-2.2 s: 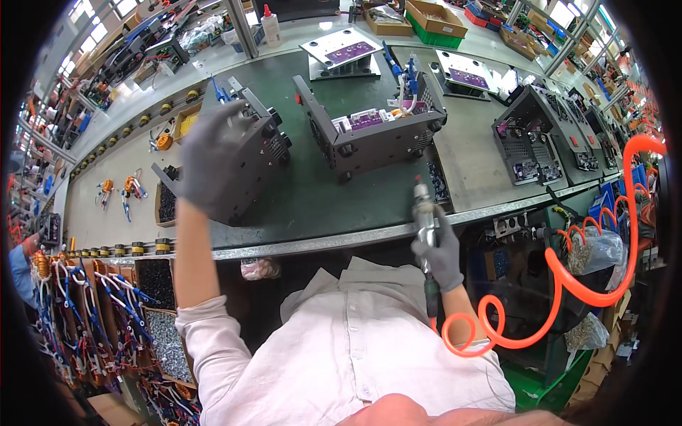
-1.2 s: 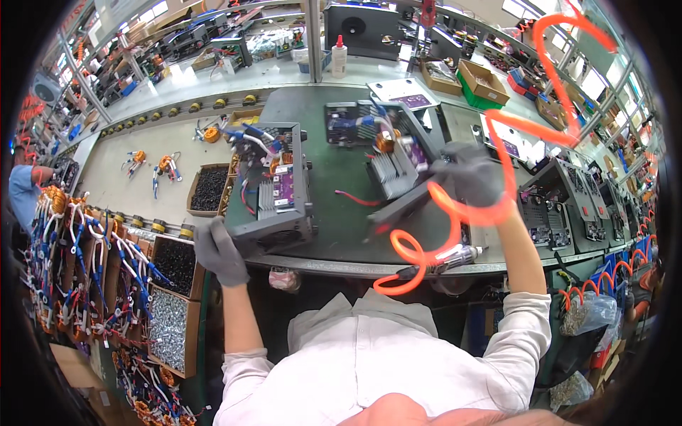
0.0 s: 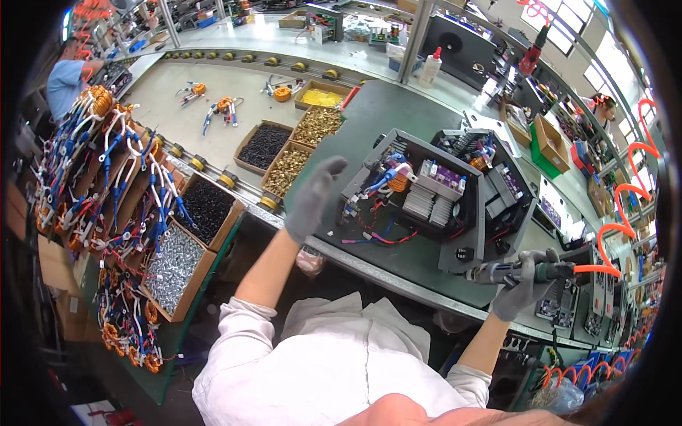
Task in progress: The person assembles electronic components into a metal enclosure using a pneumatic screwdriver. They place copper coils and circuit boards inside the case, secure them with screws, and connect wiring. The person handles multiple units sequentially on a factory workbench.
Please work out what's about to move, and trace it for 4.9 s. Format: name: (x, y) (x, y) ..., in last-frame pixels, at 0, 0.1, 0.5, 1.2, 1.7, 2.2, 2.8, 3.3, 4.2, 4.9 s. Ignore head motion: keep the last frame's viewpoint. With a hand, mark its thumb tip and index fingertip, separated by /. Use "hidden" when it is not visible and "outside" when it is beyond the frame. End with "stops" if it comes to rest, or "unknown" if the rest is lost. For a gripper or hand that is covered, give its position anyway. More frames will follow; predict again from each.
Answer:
pneumatic screwdriver: (511, 274) (511, 273) (506, 274) (505, 290) (540, 332) (517, 319) (562, 141) (515, 114) (462, 94) (477, 96)
small brass screw: hidden hidden hidden hidden (401, 245) (431, 247) (460, 128) (430, 154) hidden hidden
left hand: (331, 171)/(337, 158) (308, 165)/(309, 153) (285, 171)/(287, 165) (259, 146)/(270, 146) (395, 230)/(411, 240) (412, 224)/(431, 239) (394, 171)/(410, 133) (410, 163)/(407, 141) (321, 117)/(326, 117) (348, 179)/(364, 176)
right hand: (526, 260)/(547, 248) (526, 258)/(548, 247) (518, 262)/(539, 248) (481, 270)/(507, 264) (519, 325)/(563, 303) (484, 310)/(528, 298) (530, 137)/(545, 106) (478, 124)/(483, 99) (434, 118)/(436, 104) (444, 111)/(449, 91)

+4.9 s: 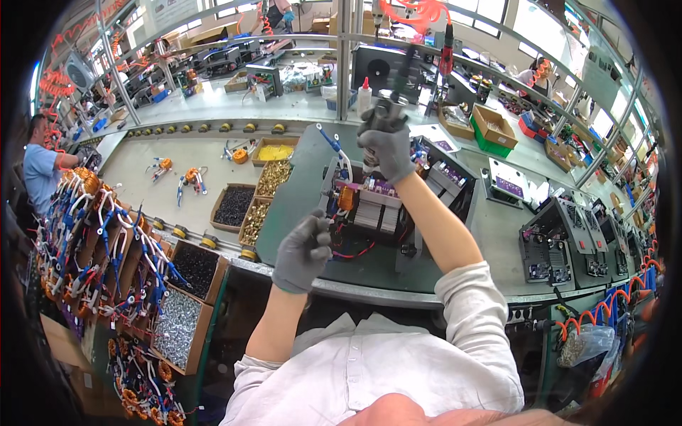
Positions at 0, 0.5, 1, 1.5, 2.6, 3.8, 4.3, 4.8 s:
pneumatic screwdriver: (389, 115) (511, 234) (524, 221) (517, 127) (494, 129) (464, 115) stops
small brass screw: hidden (404, 225) (443, 182) (451, 134) hidden hidden hidden hidden
left hand: (303, 216)/(316, 211) (387, 215)/(405, 218) (430, 221)/(426, 237) (383, 160)/(369, 165) (421, 159)/(431, 146) (414, 166)/(397, 170) (416, 166)/(400, 169) (420, 176)/(403, 181)
right hand: (365, 137)/(366, 119) (471, 242)/(496, 207) (501, 216)/(526, 196) (506, 124)/(503, 112) (475, 136)/(475, 124) (444, 129)/(448, 123) (448, 130)/(451, 123) (447, 135)/(450, 125)

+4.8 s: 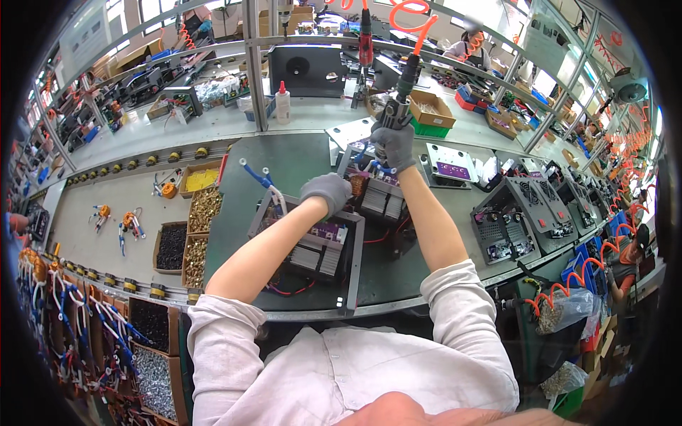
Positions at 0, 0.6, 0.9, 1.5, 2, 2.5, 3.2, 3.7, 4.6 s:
pneumatic screwdriver: (395, 111) (488, 178) (436, 251) (440, 261) (454, 260) (443, 258) (441, 261) (436, 265) (440, 317)
dark metal enclosure with electronics: (308, 251) (308, 251) (308, 251) (309, 258) (314, 267) stops
left hand: (350, 183)/(334, 190) (140, 219)/(145, 215) (155, 290)/(166, 289) (261, 267)/(259, 257) (207, 214)/(204, 206) (195, 202)/(196, 196) (194, 203)/(198, 200) (196, 204)/(197, 200) (291, 261)/(313, 267)
right hand: (375, 133)/(377, 121) (440, 195)/(447, 168) (414, 262)/(417, 239) (415, 264)/(424, 243) (432, 260)/(440, 243) (420, 259)/(430, 242) (417, 262)/(425, 244) (412, 264)/(425, 247) (429, 323)/(472, 293)

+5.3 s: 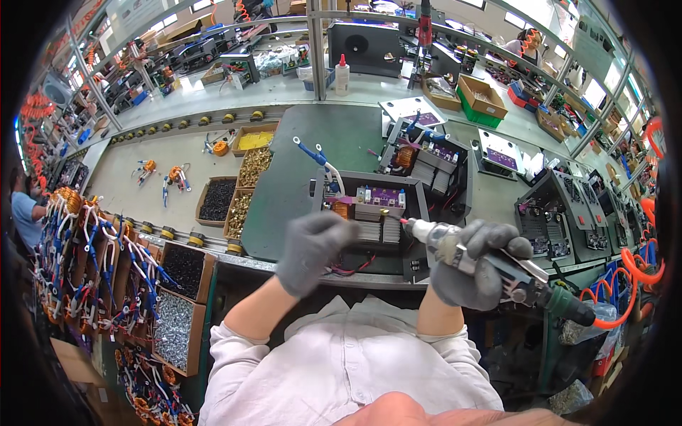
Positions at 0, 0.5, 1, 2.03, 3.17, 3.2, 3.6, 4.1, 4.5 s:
pneumatic screwdriver: (501, 268) (516, 262) (512, 209) (440, 151) (407, 126) (407, 127) (402, 125) (481, 148) (484, 234)
small brass screw: (384, 213) (411, 205) (398, 183) hidden hidden hidden hidden hidden hidden
left hand: (350, 219)/(349, 224) (350, 172)/(352, 152) (346, 185)/(349, 180) (364, 187)/(342, 186) (331, 183)/(324, 175) (330, 184)/(324, 175) (337, 181)/(335, 174) (325, 192)/(341, 195) (344, 213)/(363, 213)
right hand: (482, 267)/(522, 245) (502, 256)/(539, 232) (474, 197)/(504, 167) (400, 161)/(405, 139) (376, 151)/(379, 132) (376, 152)/(378, 133) (373, 149)/(378, 132) (442, 156)/(452, 118) (457, 241)/(487, 199)

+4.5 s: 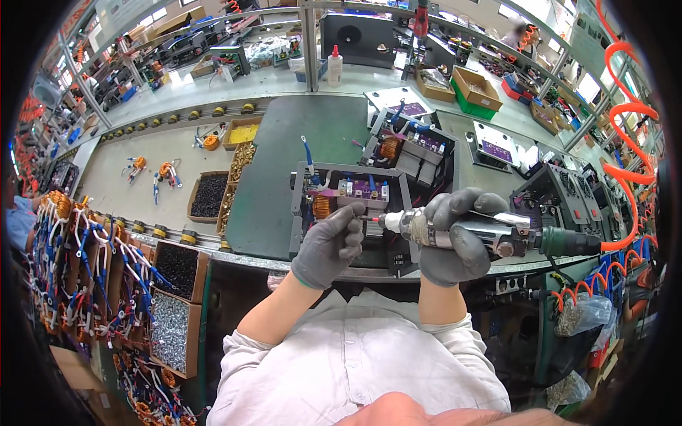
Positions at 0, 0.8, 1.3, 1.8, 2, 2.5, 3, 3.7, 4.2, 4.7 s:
pneumatic screwdriver: (485, 232) (474, 235) (498, 206) (475, 178) (474, 176) (467, 169) (466, 170) (454, 150) (450, 147) (430, 134)
small brass screw: (362, 217) (372, 199) (380, 183) (364, 176) (364, 172) (357, 169) (355, 171) (352, 170) hidden hidden
left hand: (339, 209)/(359, 208) (355, 221)/(377, 240) (335, 180)/(328, 178) (343, 188)/(333, 188) (352, 188)/(341, 184) (361, 184)/(364, 168) (358, 182)/(365, 171) (360, 182)/(355, 177) (354, 184)/(340, 184) (348, 184)/(343, 179)
right hand: (458, 238)/(489, 197) (449, 242)/(474, 201) (477, 200)/(504, 166) (434, 176)/(454, 141) (438, 173)/(458, 138) (437, 170)/(455, 130) (426, 171)/(442, 132) (407, 149)/(427, 116) (403, 147)/(420, 119) (387, 145)/(393, 122)

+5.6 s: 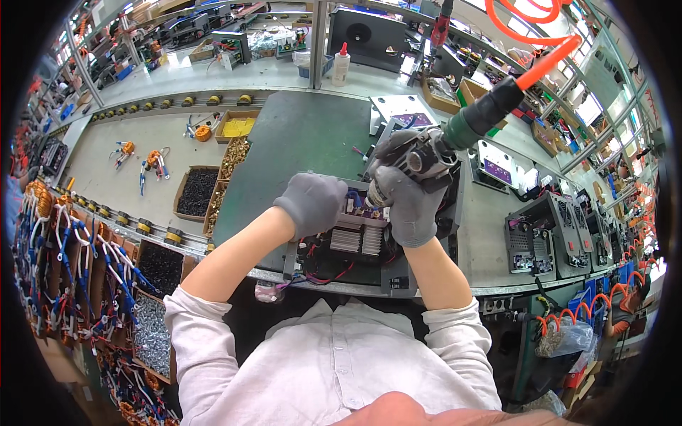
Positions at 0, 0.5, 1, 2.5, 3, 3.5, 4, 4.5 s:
pneumatic screwdriver: (426, 157) (404, 134) (522, 258) (552, 213) (539, 197) (515, 174) (505, 164) (491, 132)
small brass screw: hidden hidden (381, 231) (471, 161) (454, 168) (432, 182) hidden hidden
left hand: (336, 198)/(333, 198) (308, 160)/(313, 157) (357, 210)/(379, 222) (413, 157)/(406, 151) (411, 164)/(402, 152) (411, 160)/(397, 149) (417, 150)/(397, 146) (419, 149)/(408, 148)
right hand: (378, 169)/(387, 145) (364, 162)/(372, 130) (504, 263)/(539, 221) (539, 198)/(562, 187) (532, 188)/(548, 175) (504, 167)/(513, 152) (479, 149)/(497, 138) (462, 132)/(471, 122)

